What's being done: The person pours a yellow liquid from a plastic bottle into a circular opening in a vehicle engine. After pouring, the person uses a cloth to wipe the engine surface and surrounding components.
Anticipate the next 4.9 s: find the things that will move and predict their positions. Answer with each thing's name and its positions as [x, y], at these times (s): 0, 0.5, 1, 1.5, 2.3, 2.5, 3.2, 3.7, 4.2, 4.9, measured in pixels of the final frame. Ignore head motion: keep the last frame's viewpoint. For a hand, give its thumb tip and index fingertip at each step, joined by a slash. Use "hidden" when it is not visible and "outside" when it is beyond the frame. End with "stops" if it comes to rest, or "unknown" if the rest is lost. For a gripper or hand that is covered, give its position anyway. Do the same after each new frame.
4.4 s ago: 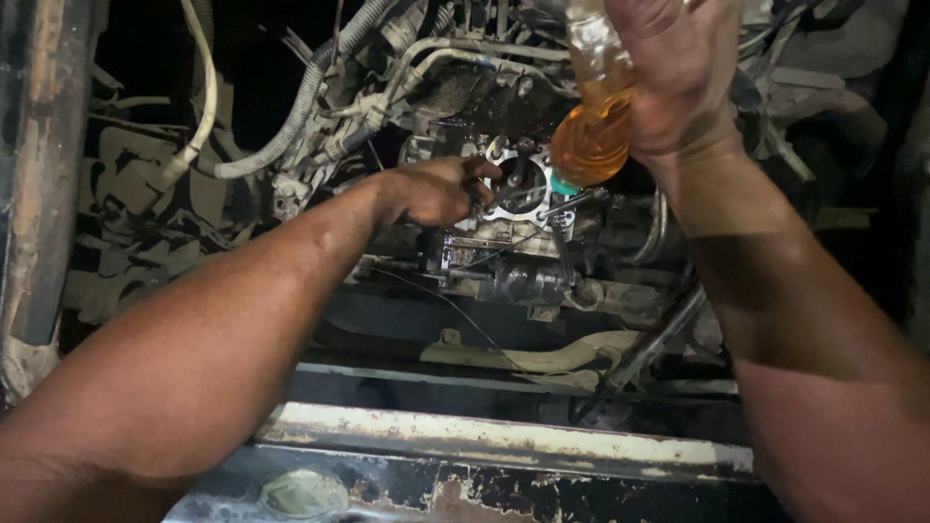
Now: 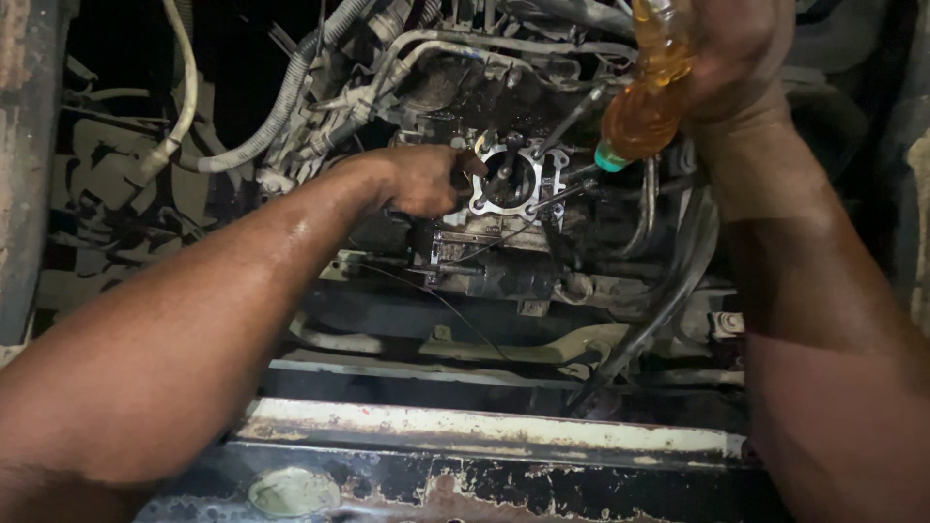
clear plastic bottle of yellow liquid with green cap: hidden hidden hidden [671, 62] [702, 35] [710, 37] [711, 42] [702, 43] [668, 52] [668, 58]
left hand: [438, 207]/[476, 172] [437, 209]/[432, 196] [445, 209]/[421, 217] [458, 234]/[457, 218] [437, 214]/[471, 185] [435, 216]/[476, 182] [443, 206]/[422, 204] [443, 205]/[456, 159] [444, 204]/[461, 154] [432, 207]/[458, 154]

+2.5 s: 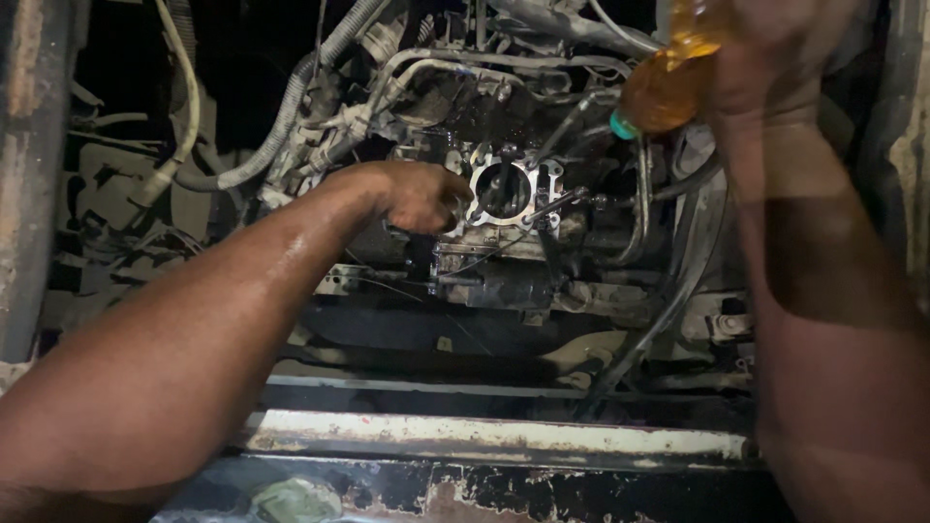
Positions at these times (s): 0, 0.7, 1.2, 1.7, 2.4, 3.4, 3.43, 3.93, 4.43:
clear plastic bottle of yellow liquid with green cap: [692, 51] [693, 55] [683, 57] [650, 67] [650, 73] [565, 99] [550, 100] [511, 115] [730, 92]
left hand: [430, 229]/[470, 194] [439, 219]/[418, 217] [438, 217]/[450, 172] [439, 216]/[455, 167] [427, 219]/[452, 167] [458, 218]/[440, 223] [456, 215]/[436, 220] [505, 261]/[526, 214] [488, 290]/[507, 270]
right hand: outside/[725, 8] outside/[724, 18] [758, 12]/[699, 15] [695, 10]/[667, 13] [671, 0]/[652, 27] [550, 35]/[546, 65] [541, 38]/[539, 68] [490, 63]/[512, 100] outside/[690, 31]

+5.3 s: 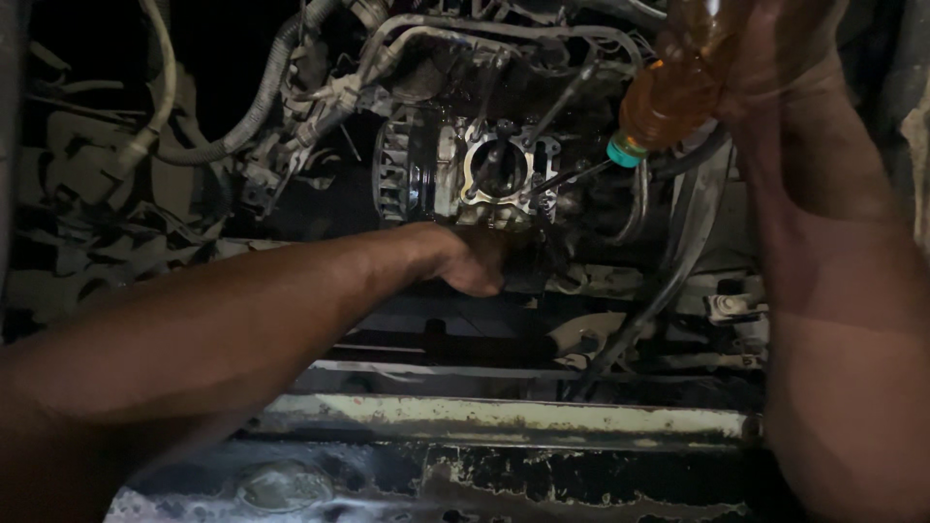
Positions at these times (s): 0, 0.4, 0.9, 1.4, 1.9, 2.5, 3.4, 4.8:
clear plastic bottle of yellow liquid with green cap: [693, 58] [694, 60] [686, 61] [667, 63] [659, 66] [652, 73] [688, 45] [677, 45]
right hand: outside/[715, 39] outside/[705, 25] [751, 8]/[711, 47] outside/[680, 32] [662, 2]/[651, 28] [647, 9]/[644, 33] outside/[695, 25] outside/[695, 10]

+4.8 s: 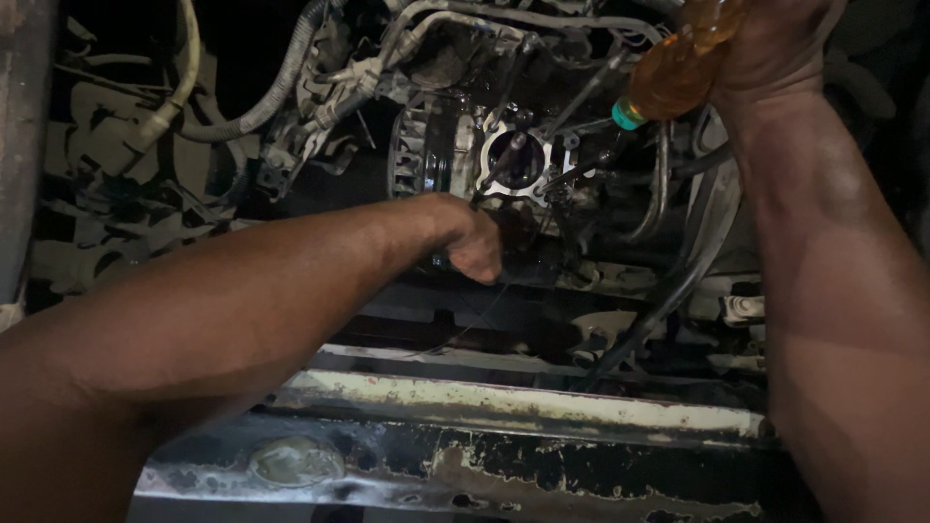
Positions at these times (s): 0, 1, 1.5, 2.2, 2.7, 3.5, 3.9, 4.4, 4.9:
clear plastic bottle of yellow liquid with green cap: [697, 41] [663, 44] [659, 49] [614, 62] [618, 56] [651, 39] [654, 41] [644, 52] [678, 32]
left hand: [493, 279]/[487, 265] [443, 223]/[430, 207] [444, 224]/[424, 202] [453, 190]/[452, 186] [443, 189]/[465, 172] [452, 167]/[450, 141] [447, 174]/[479, 103] [464, 167]/[473, 147] [488, 179]/[495, 116]
right hand: outside/[718, 5] outside outside outside outside outside outside outside outside

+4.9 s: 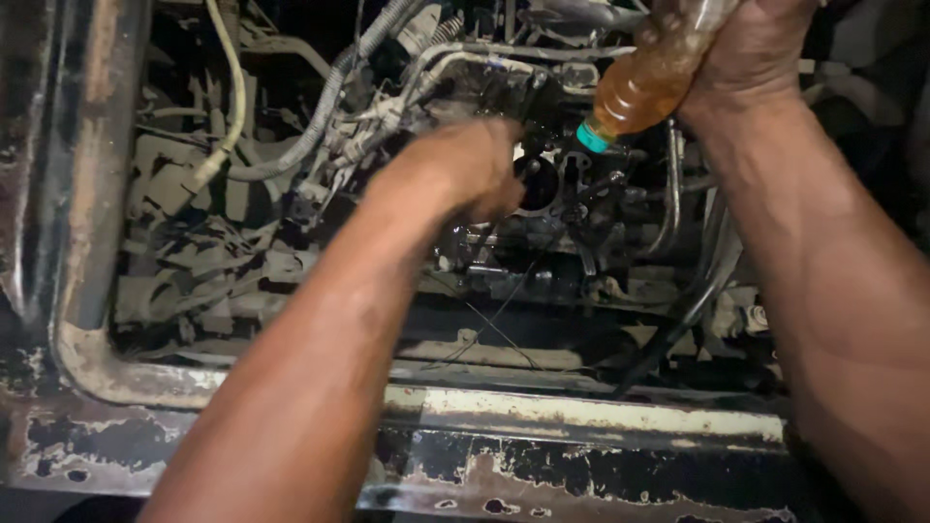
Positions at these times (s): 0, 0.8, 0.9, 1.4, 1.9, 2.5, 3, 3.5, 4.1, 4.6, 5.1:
clear plastic bottle of yellow liquid with green cap: [668, 55] outside outside [664, 25] outside outside outside outside outside [710, 20] [697, 16]
left hand: [494, 199]/[500, 140] [596, 59]/[607, 60] [599, 98]/[634, 66] [590, 138]/outside [690, 8]/outside outside [845, 20]/outside outside outside outside outside
right hand: outside/[706, 10] outside outside [733, 12]/outside outside [648, 59]/[654, 52] [629, 96]/[628, 80] [657, 150]/[648, 127] [643, 144]/[643, 124] [585, 170]/[567, 145] [607, 187]/[573, 148]

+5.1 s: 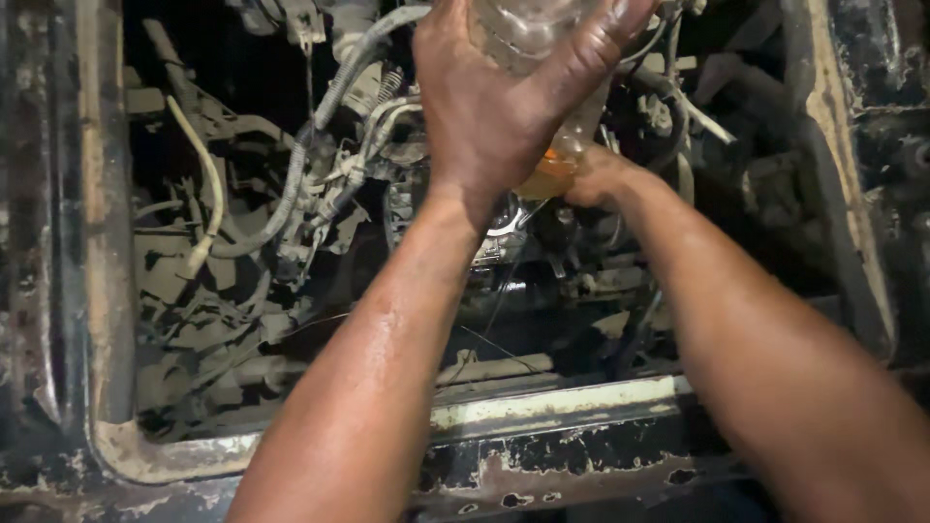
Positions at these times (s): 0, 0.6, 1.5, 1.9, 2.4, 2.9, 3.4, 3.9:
clear plastic bottle of yellow liquid with green cap: [552, 73] [549, 80] [545, 78] [551, 76] [538, 81] [542, 83] [546, 88] [580, 104]
left hand: [620, 41]/outside [622, 54]/outside [631, 52]/outside [621, 57]/outside [614, 53]/[571, 4] [600, 67]/outside [618, 56]/outside [636, 68]/[615, 12]
right hand: [559, 195]/[521, 166] [564, 217]/[549, 206] [550, 227]/[538, 215] [532, 185]/[515, 162] [515, 161]/[501, 136] [517, 178]/[504, 153] [512, 168]/[500, 145] [535, 145]/[523, 123]

